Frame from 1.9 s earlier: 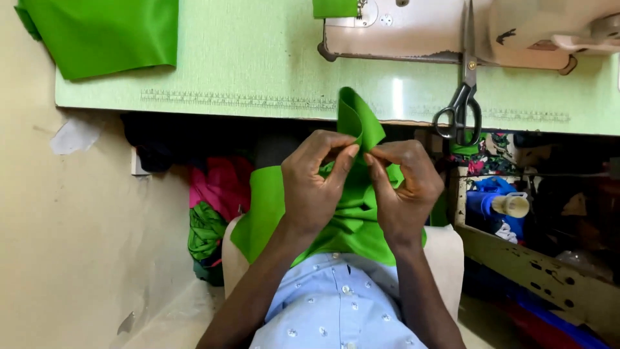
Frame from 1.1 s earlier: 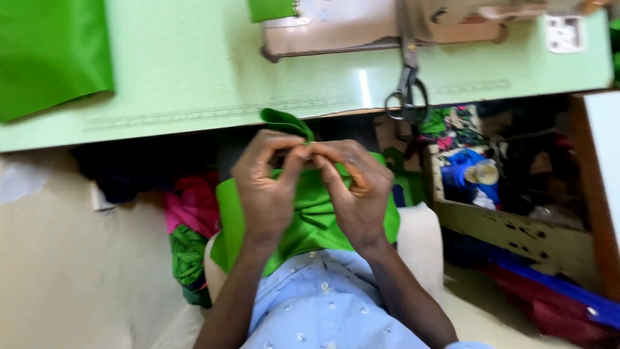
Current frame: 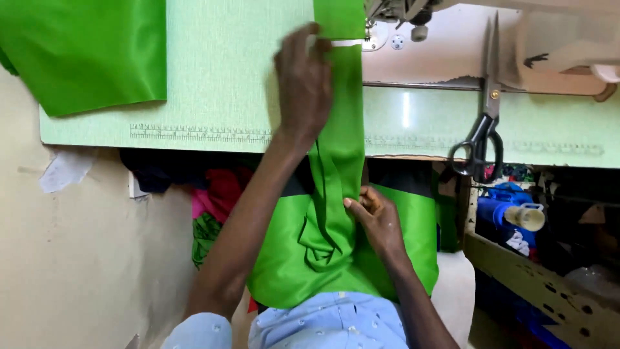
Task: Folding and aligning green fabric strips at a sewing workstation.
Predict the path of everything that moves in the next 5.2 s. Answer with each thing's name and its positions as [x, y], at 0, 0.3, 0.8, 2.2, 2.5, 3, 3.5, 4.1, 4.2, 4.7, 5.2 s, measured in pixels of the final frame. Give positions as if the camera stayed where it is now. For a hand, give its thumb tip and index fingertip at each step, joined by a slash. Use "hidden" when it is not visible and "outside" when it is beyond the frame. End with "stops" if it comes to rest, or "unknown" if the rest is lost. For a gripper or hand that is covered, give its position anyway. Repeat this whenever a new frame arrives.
green fabric strip: [339, 160] [343, 165] [343, 159] [341, 119] [347, 105] [347, 155] [323, 170] [321, 179] [318, 191] [365, 212] [359, 302]
left hand: [331, 57]/[332, 50] [369, 96]/[367, 56] [371, 83]/[371, 45] [353, 199]/[325, 157] [351, 181]/[347, 178] [307, 267]/[310, 261] [407, 251]/[406, 246] [397, 263]/[393, 248] [402, 258]/[399, 248] [342, 238]/[337, 228] [275, 341]/[281, 346]
right hand: [347, 203]/[352, 204] [349, 215]/[364, 183] [345, 214]/[353, 188] [321, 264]/[322, 261] [353, 232]/[352, 229] [336, 260]/[336, 250] [372, 270]/[379, 228] [423, 249]/[416, 223] [393, 275]/[391, 219] [462, 219]/[480, 221] [517, 334]/[532, 339]

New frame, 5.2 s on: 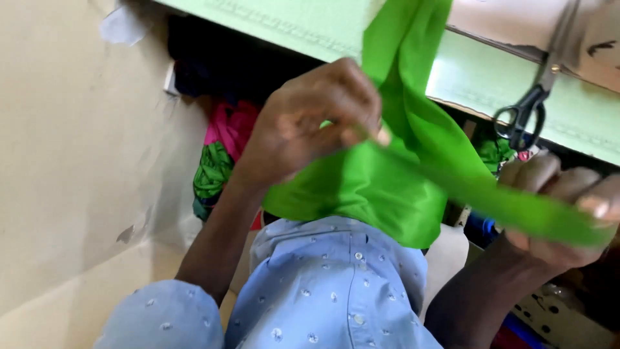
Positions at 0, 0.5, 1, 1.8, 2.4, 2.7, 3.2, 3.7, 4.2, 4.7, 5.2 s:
green fabric strip: [436, 141] [584, 146] [554, 164] hidden [444, 93] [468, 47] outside outside outside outside outside
left hand: [371, 134]/[378, 135] [451, 200]/[463, 201] [485, 123]/[492, 70] [451, 268]/[415, 242] [383, 66]/[386, 29] [401, 57]/[426, 19] [418, 55]/[448, 13] [409, 31]/[449, 15] [427, 65]/[440, 38] [425, 45]/[450, 13] outside
right hand: [550, 213]/[577, 197] [550, 243]/[534, 241] [486, 131]/[493, 120] [437, 218]/[438, 184] [352, 236]/[347, 232] [352, 229]/[345, 226] [365, 186]/[358, 187] [387, 141]/[380, 137] [410, 93]/[409, 84] [418, 58]/[423, 52] [426, 62]/[428, 55]

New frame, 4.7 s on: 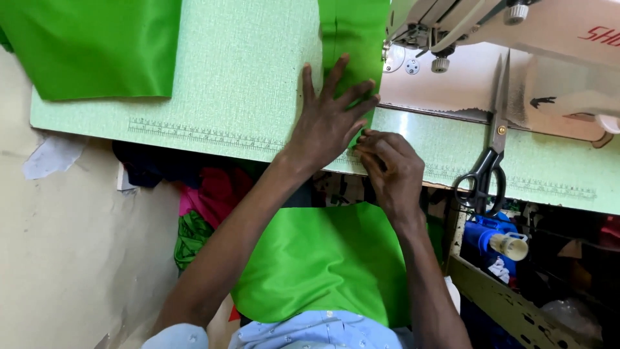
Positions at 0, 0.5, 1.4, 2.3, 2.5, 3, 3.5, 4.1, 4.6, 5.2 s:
green fabric strip: [353, 63] [362, 23] [366, 48] stops
green fabric strip: [325, 262] [325, 262] outside [414, 273] [343, 248] [346, 191] outside outside outside outside
left hand: [365, 128]/[380, 101] [362, 79]/[374, 76] [368, 263]/[363, 253] [261, 51]/[279, 47] [297, 103]/[319, 100] [318, 96]/[317, 89] [305, 345]/[300, 312] [373, 268]/[374, 266] [393, 289]/[386, 277] [331, 232]/[340, 194]
right hand: [356, 151]/[359, 147] [365, 156]/[365, 149] [426, 293]/[425, 285] outside [316, 332]/[311, 324] [387, 116]/[398, 119] outside/[564, 328] [388, 255]/[403, 264] [391, 273]/[394, 280] [366, 298]/[368, 277]

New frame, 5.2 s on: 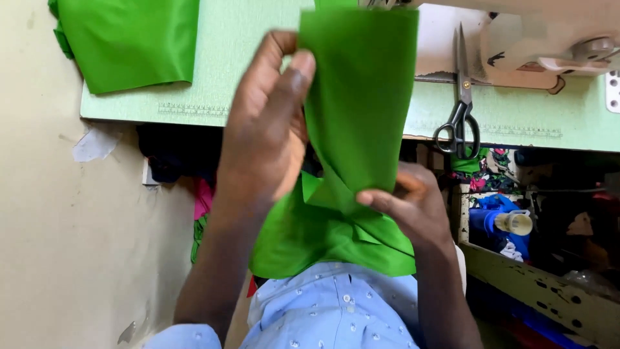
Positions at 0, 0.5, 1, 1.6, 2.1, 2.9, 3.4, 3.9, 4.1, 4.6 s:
green fabric strip: [354, 136] [337, 144] [341, 143] [337, 131] [339, 99] [333, 117] [329, 115] [350, 134] [354, 137] [337, 180]
left hand: [311, 66]/[317, 55] [318, 63]/[324, 48] [357, 91]/[358, 57] [355, 75]/[362, 46] [343, 109]/[358, 92] [333, 220]/[325, 217] [308, 192]/[313, 185] [338, 161]/[338, 143] [303, 143]/[300, 133] [360, 159]/[358, 146]
right hand: [359, 196]/[361, 191] [347, 177]/[352, 168] [348, 180]/[359, 160] [343, 181]/[345, 166] [350, 144]/[353, 123] [303, 237]/[302, 228] [342, 209]/[339, 198] [446, 138]/[440, 131] [455, 143]/[458, 136] [372, 167]/[374, 158]

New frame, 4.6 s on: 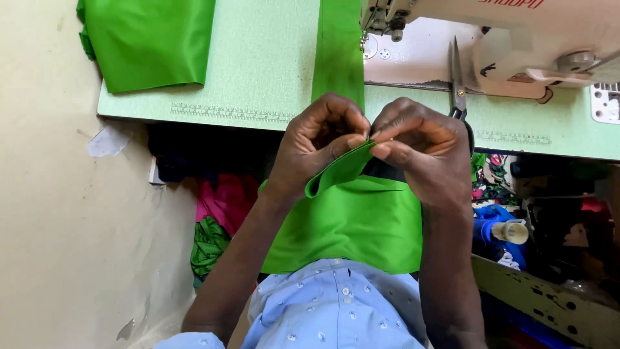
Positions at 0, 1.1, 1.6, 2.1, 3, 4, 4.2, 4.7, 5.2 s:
green fabric strip: [341, 160] [331, 152] [331, 148] [328, 113] [331, 52] [340, 18] [337, 11] [341, 35] [341, 35]
green fabric strip: [344, 223] [344, 223] [344, 223] [344, 223] [344, 223] [344, 223] [344, 223] [339, 198] [329, 207]
left hand: [362, 138]/[360, 128] [323, 268]/[321, 266] [354, 119]/[361, 93] [324, 91]/[358, 71] [355, 109]/[359, 92] [342, 65]/[358, 59] [348, 50]/[354, 48] [361, 167]/[366, 155] [460, 221]/[480, 205]
right hand: [372, 148]/[374, 141] [345, 269]/[340, 263] [323, 255]/[321, 252] [333, 215]/[326, 212] [348, 140]/[342, 135] [359, 129]/[359, 126] [387, 169]/[389, 165] [406, 192]/[407, 193] [466, 238]/[460, 218]

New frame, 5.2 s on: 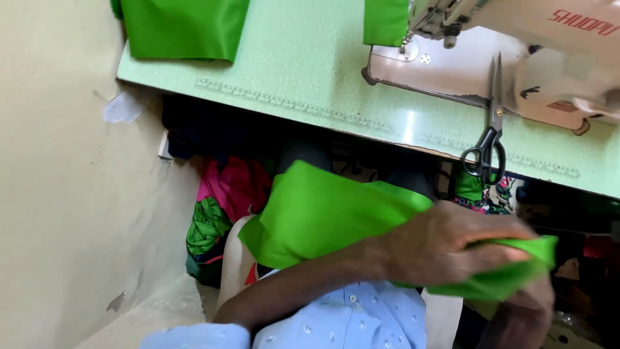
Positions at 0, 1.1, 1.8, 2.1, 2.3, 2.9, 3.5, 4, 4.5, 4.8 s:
green fabric strip: [387, 223] [433, 226] [403, 209] [399, 187] [397, 191] [418, 176] [366, 156] [370, 145] [371, 140] [370, 138]
left hand: [506, 253]/[528, 238] [394, 187]/[393, 178] [358, 145]/[351, 145] [396, 158]/[397, 152] [400, 158]/[401, 153] [397, 136]/[397, 133] [361, 62]/[366, 53] [397, 93]/[404, 62] [400, 78]/[408, 55] [384, 77]/[411, 62]
right hand: [485, 262]/[479, 240] [515, 185]/[525, 185] [464, 159]/[472, 159] [402, 161]/[410, 161] [402, 159]/[408, 158] [398, 186]/[410, 156] [366, 187]/[372, 192] [371, 184]/[376, 183] [371, 182]/[383, 173] [369, 181]/[379, 178]

